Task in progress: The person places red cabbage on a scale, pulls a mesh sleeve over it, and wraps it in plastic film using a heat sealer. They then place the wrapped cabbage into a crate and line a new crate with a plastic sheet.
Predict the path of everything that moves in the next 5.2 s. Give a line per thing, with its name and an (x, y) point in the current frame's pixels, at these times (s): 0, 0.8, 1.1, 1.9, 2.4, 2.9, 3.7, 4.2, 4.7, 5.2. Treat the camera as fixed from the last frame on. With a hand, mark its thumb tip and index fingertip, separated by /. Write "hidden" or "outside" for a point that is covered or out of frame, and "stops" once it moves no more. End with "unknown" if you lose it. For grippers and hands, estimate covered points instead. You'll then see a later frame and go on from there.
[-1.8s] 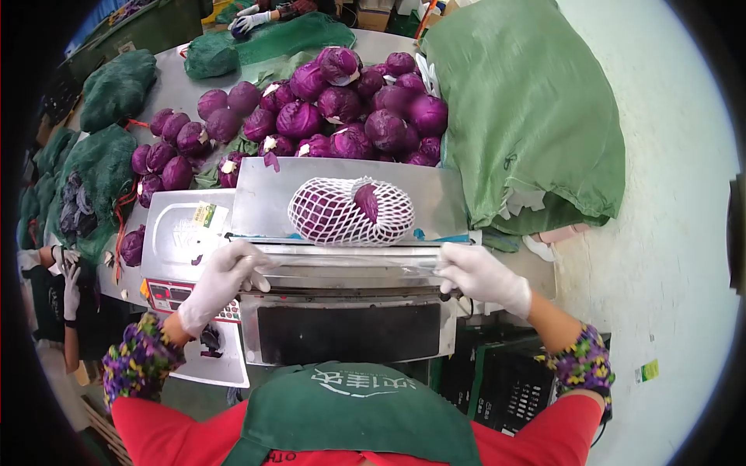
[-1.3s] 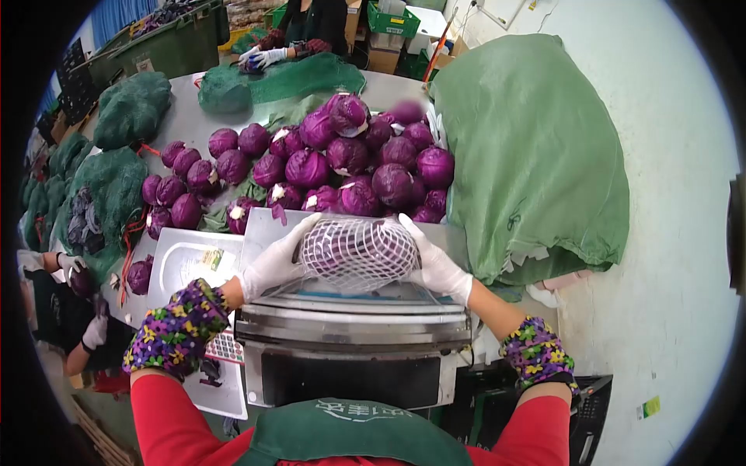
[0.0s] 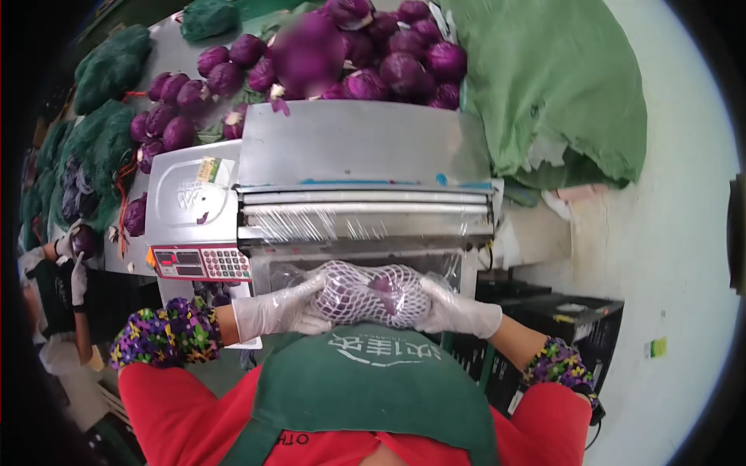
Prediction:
pair of red cabbages in white mesh: (368, 295) (369, 329) (362, 355) (560, 435) (528, 412) hidden hidden hidden hidden hidden
small red cabbage: (225, 78) (225, 78) (225, 78) (225, 78) (225, 78) (225, 78) (215, 113) (173, 190) (151, 196) (151, 196)
clear plastic film: (364, 254) (379, 207) (379, 207) (379, 207) (379, 207) (379, 207) hidden hidden hidden hidden
left hand: (322, 275)/(333, 303) (321, 339)/(322, 337) (374, 323)/(379, 319) (514, 364)/(513, 360) (466, 352)/(467, 347) (255, 279)/(267, 265) (211, 121)/(216, 88) (185, 218)/(169, 182) (119, 236)/(111, 226) (100, 242)/(98, 235)
right hand: (422, 280)/(401, 292) (399, 332)/(396, 323) (394, 350)/(377, 334) (571, 458)/(570, 437) (532, 429)/(537, 415) (560, 337)/(559, 317) (457, 156)/(450, 143) (193, 121)/(195, 114) (167, 166)/(168, 140) (164, 168)/(157, 143)

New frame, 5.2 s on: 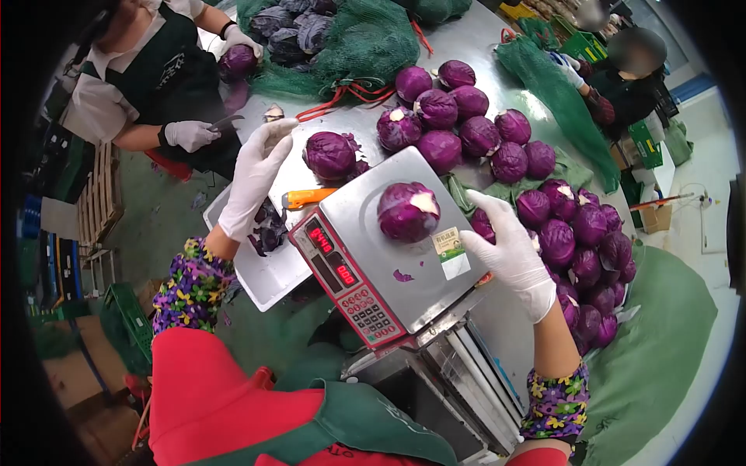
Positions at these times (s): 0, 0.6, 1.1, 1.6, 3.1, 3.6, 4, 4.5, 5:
small red cabbage: (408, 212) (408, 212) (408, 212) (398, 212) hidden hidden hidden (554, 405) (547, 384)
red cabbage with white stem: (399, 129) (404, 126) (359, 95) (308, 154) (532, 352) (532, 352) (532, 352) (532, 352) (523, 336)
white foam mesh sleeve: hidden hidden hidden hidden hidden (530, 441) (485, 445) (492, 431) (533, 349)
left hand: (291, 137)/(294, 123) (418, 136)/(393, 102) (371, 105)/(351, 61) (313, 179)/(301, 113) unknown
right hand: (467, 237)/(478, 195) (484, 269)/(488, 228) (494, 277)/(506, 231) (388, 224)/(410, 172) unknown

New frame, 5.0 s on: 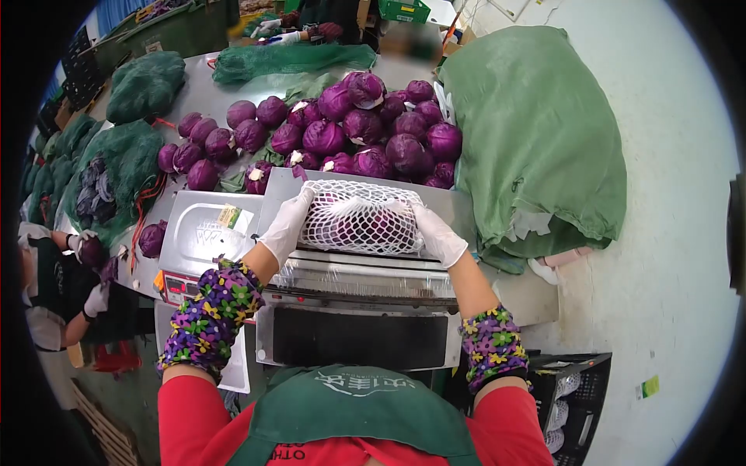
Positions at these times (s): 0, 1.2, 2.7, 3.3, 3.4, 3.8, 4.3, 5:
small red cabbage: (390, 224) (387, 337) (403, 230) stops
red cabbage with white stem: (336, 218) (325, 339) (352, 221) stops
white foam mesh sleeve: (361, 217) (358, 338) (375, 236) (377, 232) (377, 232) (377, 232) (377, 232) (381, 226)
clear plastic film: (361, 277) (361, 277) (361, 277) (361, 277) (368, 279) (365, 274) (385, 221) (378, 243)
left hand: (309, 184)/(317, 193) (301, 304)/(318, 301) (358, 185)/(366, 190) (273, 248)/(303, 239) (292, 259)/(325, 253) (268, 259)/(301, 254) (284, 213)/(313, 197) (348, 202)/(342, 219)
right hand: (409, 200)/(395, 210) (398, 345)/(410, 304) (417, 201)/(403, 200) (458, 278)/(444, 268) (442, 280)/(437, 273) (445, 272)/(447, 271) (476, 219)/(468, 207) (429, 211)/(413, 220)

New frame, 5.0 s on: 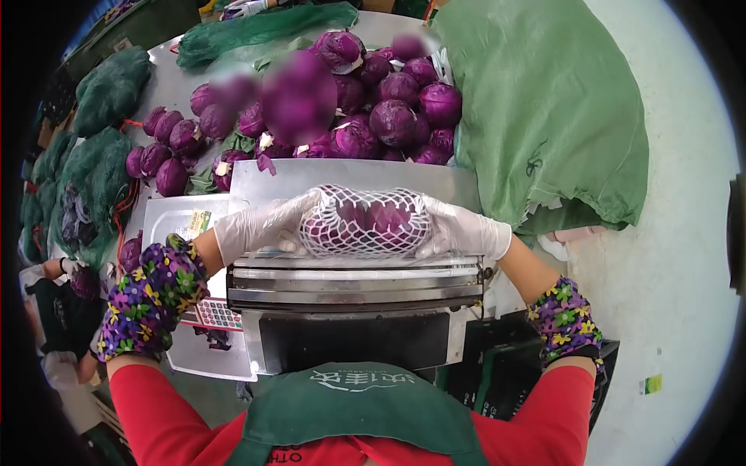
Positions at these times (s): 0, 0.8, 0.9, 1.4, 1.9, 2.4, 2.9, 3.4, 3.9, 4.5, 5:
small red cabbage: (395, 221) (392, 225) (392, 225) (401, 296) (389, 359) (402, 385) (368, 406) outside outside outside outside
red cabbage with white stem: (333, 220) (328, 223) (330, 223) (321, 293) (333, 350) (345, 385) (300, 406) (483, 446) outside outside outside
white foam mesh sleeve: (364, 224) (360, 220) (361, 222) (361, 297) (360, 354) (374, 384) (336, 407) (475, 460) outside outside outside
clear plastic film: (364, 239) (361, 243) (362, 244) (360, 269) (355, 306) (357, 283) stops
left hand: (317, 204)/(317, 219) (313, 238)/(312, 186) (299, 228)/(303, 165) (312, 326)/(321, 255) (278, 342)/(297, 348) (262, 373)/(273, 378) (319, 375)/(319, 362) (474, 419)/(504, 415) (551, 439)/(549, 433) (527, 421)/(527, 414) (505, 420)/(504, 412)
right hand: (421, 203)/(403, 210) (418, 240)/(411, 200) (429, 247)/(423, 190) (422, 325)/(406, 255) (423, 354)/(401, 355) (457, 368)/(450, 381) (372, 410)/(367, 398) outside/(489, 447) outside outside (537, 435)/(528, 434)

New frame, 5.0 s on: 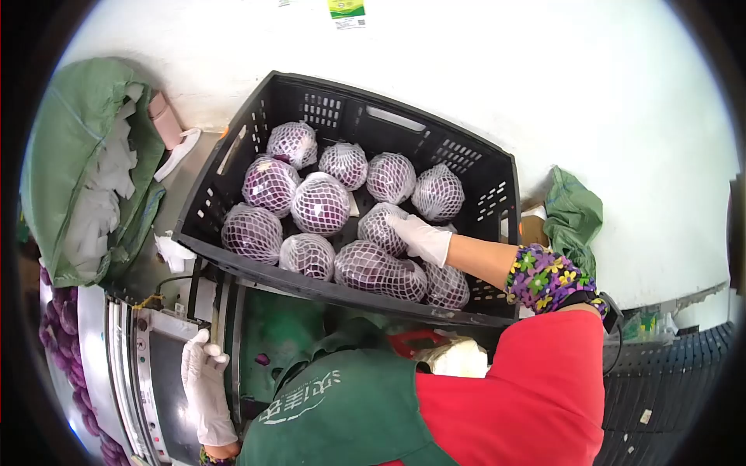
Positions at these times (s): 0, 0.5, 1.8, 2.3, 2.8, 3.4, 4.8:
white foam mesh sleeve: hidden hidden hidden hidden hidden (89, 232) outside
wrapped red cabbage in white mesh: (382, 228) (374, 214) hidden hidden hidden hidden hidden
left hand: (192, 346)/(201, 333) (205, 345)/(213, 332) (77, 400)/(72, 398) unknown
right hand: (385, 216)/(392, 222) (412, 217)/(414, 210) (105, 291)/(109, 283) (135, 192)/(136, 185) (113, 208)/(112, 197) (89, 255)/(81, 247) unknown

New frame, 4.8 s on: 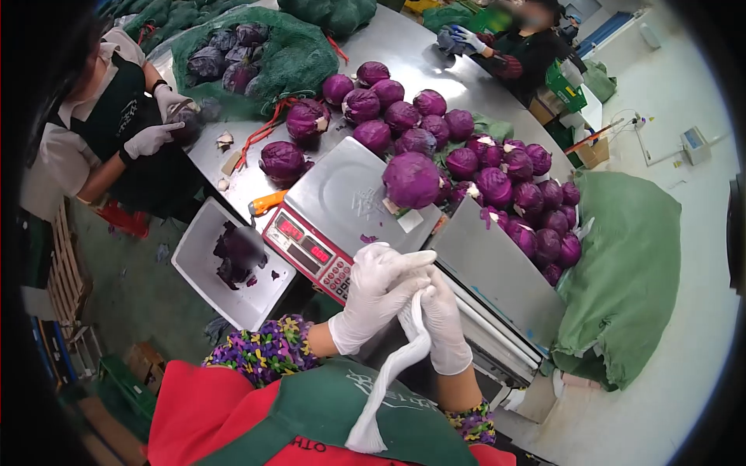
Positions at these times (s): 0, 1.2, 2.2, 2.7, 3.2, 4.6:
large red cabbage: (411, 181) (380, 297) (520, 303) (518, 300) (521, 296) (410, 410)
white foam mesh sleeve: (399, 355) (365, 320) (499, 298) (513, 305) (526, 301) (425, 415)
clear plastic film: (477, 335) (477, 335) (477, 335) (474, 336) (505, 309) (466, 324)
left hand: (423, 282)/(422, 264) (350, 234)/(380, 244) (547, 284)/(545, 285) (455, 300)/(476, 307) (517, 323)/(552, 274) (414, 415)/(412, 407)
right hand: (427, 284)/(414, 270) (431, 269)/(418, 272) (537, 285)/(536, 273) (523, 361)/(521, 354) (553, 314)/(569, 296) (433, 415)/(431, 410)

